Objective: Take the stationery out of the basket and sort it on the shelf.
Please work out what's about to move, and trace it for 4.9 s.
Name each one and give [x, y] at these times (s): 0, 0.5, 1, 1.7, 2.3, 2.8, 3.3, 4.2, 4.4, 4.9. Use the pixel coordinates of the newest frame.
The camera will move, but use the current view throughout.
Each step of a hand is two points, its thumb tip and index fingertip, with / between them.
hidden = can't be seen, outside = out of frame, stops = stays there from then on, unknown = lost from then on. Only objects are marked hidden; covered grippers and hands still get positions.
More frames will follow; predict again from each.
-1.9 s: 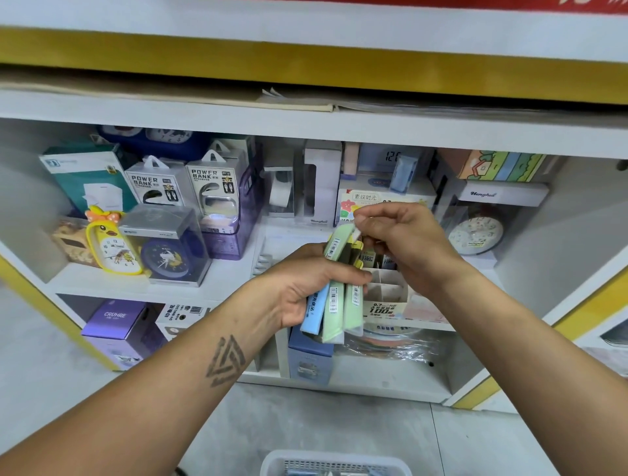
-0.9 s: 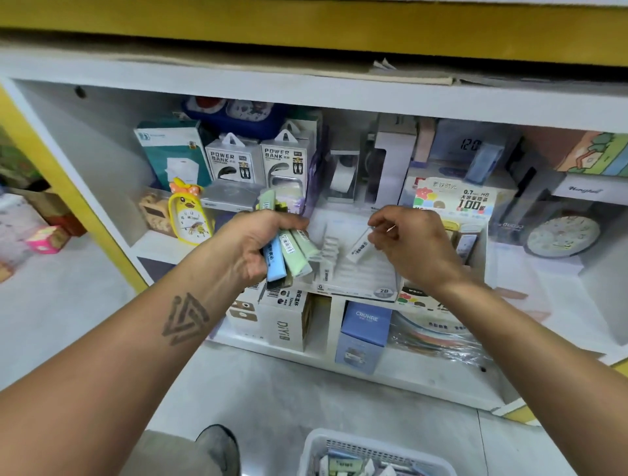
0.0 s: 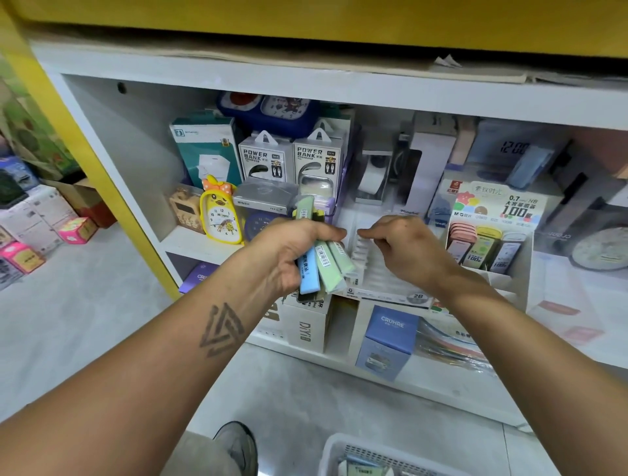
green lead refill case: [341, 257] [411, 266] [426, 261] [384, 272] [380, 276] stops
green lead refill case: [327, 266] [388, 271] [380, 255] [338, 259] [370, 255] [415, 247] [388, 256] hidden hidden [378, 267]
green lead refill case: [304, 209] [363, 208] [349, 201] [310, 205] [337, 204] [321, 203] [324, 212] [391, 241] [410, 222] [390, 253]
blue lead refill case: [308, 271] [365, 274] [357, 263] [317, 267] [348, 268] [332, 264] [325, 274] [358, 303] [344, 294] [320, 271]
dark lead case with yellow cap: hidden hidden hidden hidden hidden [337, 251] [336, 260] [381, 290] [366, 262] [329, 248]
left hand: [348, 240]/[339, 237] [413, 237]/[399, 238] [389, 230]/[380, 228] [352, 236]/[344, 233] [374, 231]/[365, 230] [352, 229]/[351, 227] [354, 242]/[350, 243] [410, 280]/[401, 269] [389, 271]/[382, 265] [352, 241]/[349, 241]
right hand: [381, 235]/[362, 226] [403, 264]/[397, 242] [432, 249]/[430, 246] [394, 259]/[392, 253] [371, 269]/[376, 262] [425, 242]/[423, 232] [392, 255]/[393, 242] [402, 214]/[401, 216] [427, 208]/[421, 210] [403, 251]/[394, 241]

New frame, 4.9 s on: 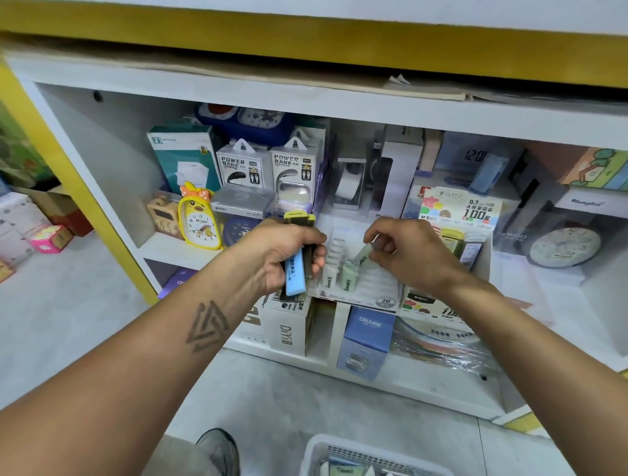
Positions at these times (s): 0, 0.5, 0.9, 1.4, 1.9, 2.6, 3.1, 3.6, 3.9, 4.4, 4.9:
blue lead refill case: [294, 273] [299, 274] [326, 265] [374, 238] [369, 239] [373, 262] [375, 280] [373, 288] [373, 288] hidden hidden
dark lead case with yellow cap: hidden hidden hidden hidden hidden hidden hidden [346, 270] [348, 269] [424, 260] [469, 256]
dark lead case with yellow cap: hidden hidden hidden hidden hidden hidden hidden hidden hidden [379, 242] [404, 257]
dark lead case with yellow cap: [303, 250] [307, 248] [308, 213] [304, 241] [302, 252] [300, 256] [313, 257] [320, 254] [320, 252] [365, 245] [394, 258]
left hand: [325, 244]/[323, 244] [329, 244]/[326, 246] [332, 225]/[329, 221] [322, 223]/[317, 216] [322, 237]/[318, 231] [322, 246]/[317, 242] [338, 245]/[333, 243] [347, 244]/[342, 238] [350, 246]/[345, 239] [393, 239]/[386, 231] [420, 254]/[422, 254]
right hand: [374, 253]/[366, 243] [361, 255]/[342, 244] [328, 273]/[344, 258] [375, 252]/[379, 247] [383, 224]/[381, 216] [381, 247]/[375, 243] [380, 268]/[378, 265] [383, 287]/[376, 273] [385, 280]/[374, 271] [413, 250]/[420, 223] [475, 248]/[485, 239]

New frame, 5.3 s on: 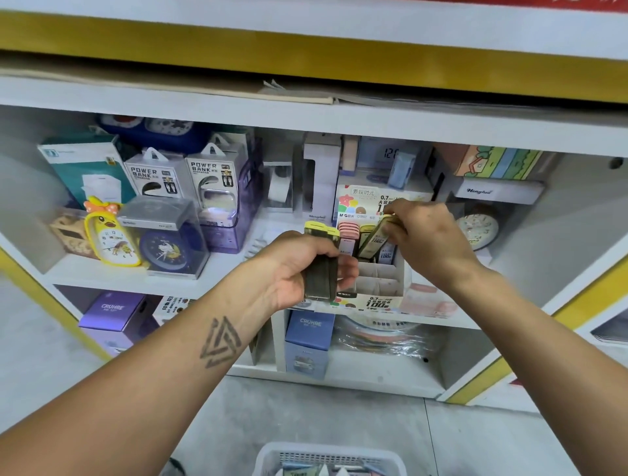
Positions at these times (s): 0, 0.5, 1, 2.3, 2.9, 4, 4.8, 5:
dark lead case with yellow cap: [331, 260] [345, 255] [386, 254] hidden hidden hidden hidden hidden
dark lead case with yellow cap: [318, 261] [323, 261] [314, 259] [383, 236] [369, 248] hidden hidden hidden
left hand: [335, 259]/[346, 259] [346, 256]/[355, 250] [335, 241]/[347, 252] [342, 244]/[352, 216] [330, 264]/[354, 229] outside outside/[345, 470] outside
right hand: [387, 224]/[392, 216] [354, 224]/[351, 225] [390, 233]/[397, 226] [395, 225]/[396, 214] [392, 235]/[377, 223] outside outside outside

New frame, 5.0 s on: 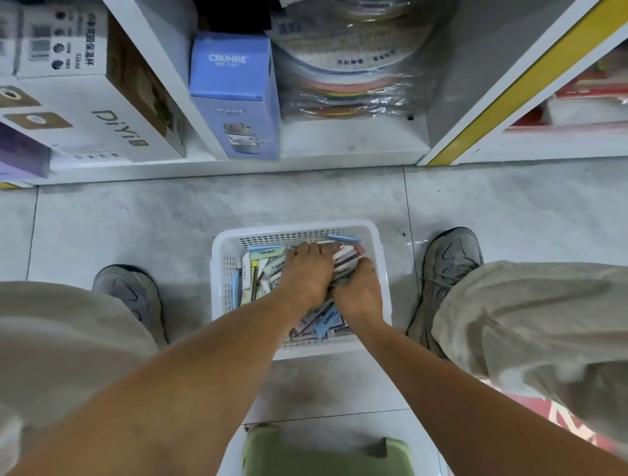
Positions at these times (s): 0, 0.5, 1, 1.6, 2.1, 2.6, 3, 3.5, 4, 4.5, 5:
slim pink lead tube: hidden hidden [332, 287] [326, 310] outside hidden outside outside hidden hidden hidden
green lead refill case: hidden hidden hidden [315, 260] outside hidden hidden hidden hidden hidden hidden
bunch of assorted lead refills: [343, 262] [333, 262] [320, 262] [315, 249] outside hidden hidden hidden hidden hidden hidden
left hand: [323, 278]/[322, 249] [315, 290]/[320, 258] [305, 298]/[307, 273] [312, 303]/[309, 273] [313, 127]/[309, 42] unknown
right hand: [341, 286]/[348, 266] [336, 289]/[342, 267] [343, 295]/[341, 269] [364, 275]/[360, 276] outside unknown

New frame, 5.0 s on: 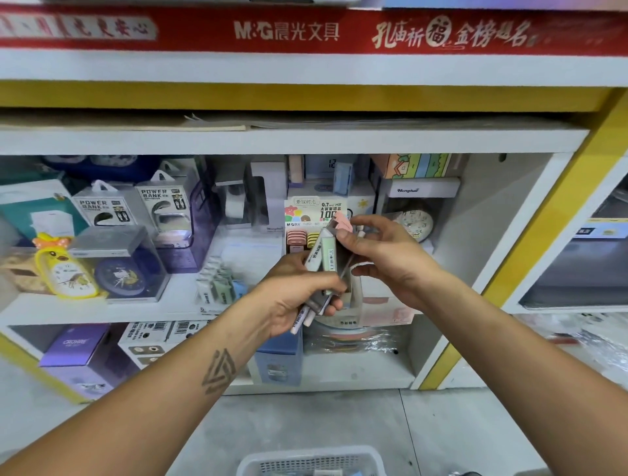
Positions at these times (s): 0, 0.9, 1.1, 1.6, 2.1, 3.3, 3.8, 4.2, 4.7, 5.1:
green lead refill case: [330, 252] [317, 239] [283, 234] [247, 254] [227, 272] hidden hidden hidden hidden hidden
dark lead case with pink cap: hidden hidden hidden hidden hidden [305, 258] [309, 247] [295, 248] [290, 256] [290, 256]
dark lead case with pink cap: hidden hidden hidden hidden hidden [295, 235] [256, 234] [253, 234] [263, 237] [280, 252]
bunch of assorted lead refills: [325, 257] [260, 241] [205, 233] [156, 246] [156, 248] [283, 237] [241, 230] [238, 229] [248, 231] [258, 236]
left hand: [344, 290]/[338, 275] [287, 256]/[277, 254] [232, 245]/[223, 244] [185, 257]/[180, 259] [184, 264]/[182, 270] [295, 233]/[296, 250] [256, 221]/[254, 235] [253, 222]/[252, 236] [262, 226]/[261, 241] [272, 224]/[278, 248]
right hand: [337, 232]/[348, 223] [304, 221]/[303, 230] [281, 234]/[275, 233] [265, 247]/[251, 234] [241, 263]/[229, 264] [320, 228]/[315, 235] [310, 230]/[311, 218] [295, 231]/[296, 229] [298, 228]/[289, 232] [285, 225]/[298, 226]

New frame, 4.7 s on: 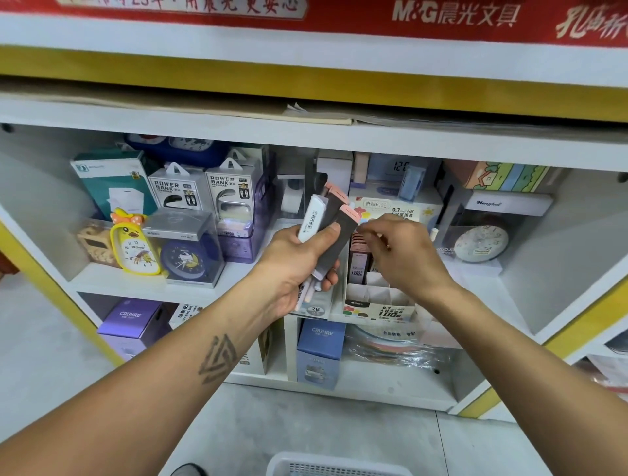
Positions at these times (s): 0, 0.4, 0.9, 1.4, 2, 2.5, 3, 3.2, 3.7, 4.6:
dark lead case with pink cap: [337, 238] [353, 257] [372, 260] [361, 262] hidden hidden hidden hidden hidden [360, 264]
slim blue lead tube: hidden hidden [335, 254] [335, 251] [409, 234] [463, 245] [445, 254] [442, 254] [440, 253] hidden
dark lead case with pink cap: hidden hidden [334, 230] [336, 229] [378, 233] [411, 236] [407, 237] [406, 238] [410, 242] [383, 263]
bunch of assorted lead refills: [322, 231] [332, 236] [317, 231] [318, 224] [357, 227] [392, 229] [387, 229] [385, 230] [388, 233] [311, 228]
left hand: [338, 226]/[333, 243] [348, 226]/[349, 251] [331, 230]/[325, 248] [331, 228]/[328, 246] [371, 231]/[367, 249] [407, 233]/[401, 251] [401, 234]/[396, 251] [401, 235]/[396, 251] [402, 241]/[397, 256] [321, 221]/[324, 242]
right hand: [370, 233]/[358, 235] [361, 228]/[374, 230] [383, 241]/[392, 238] [368, 250]/[371, 243] [441, 211]/[437, 206] [480, 230]/[479, 220] [464, 231]/[460, 228] [461, 235]/[458, 233] [460, 229]/[444, 220] [405, 245]/[402, 235]

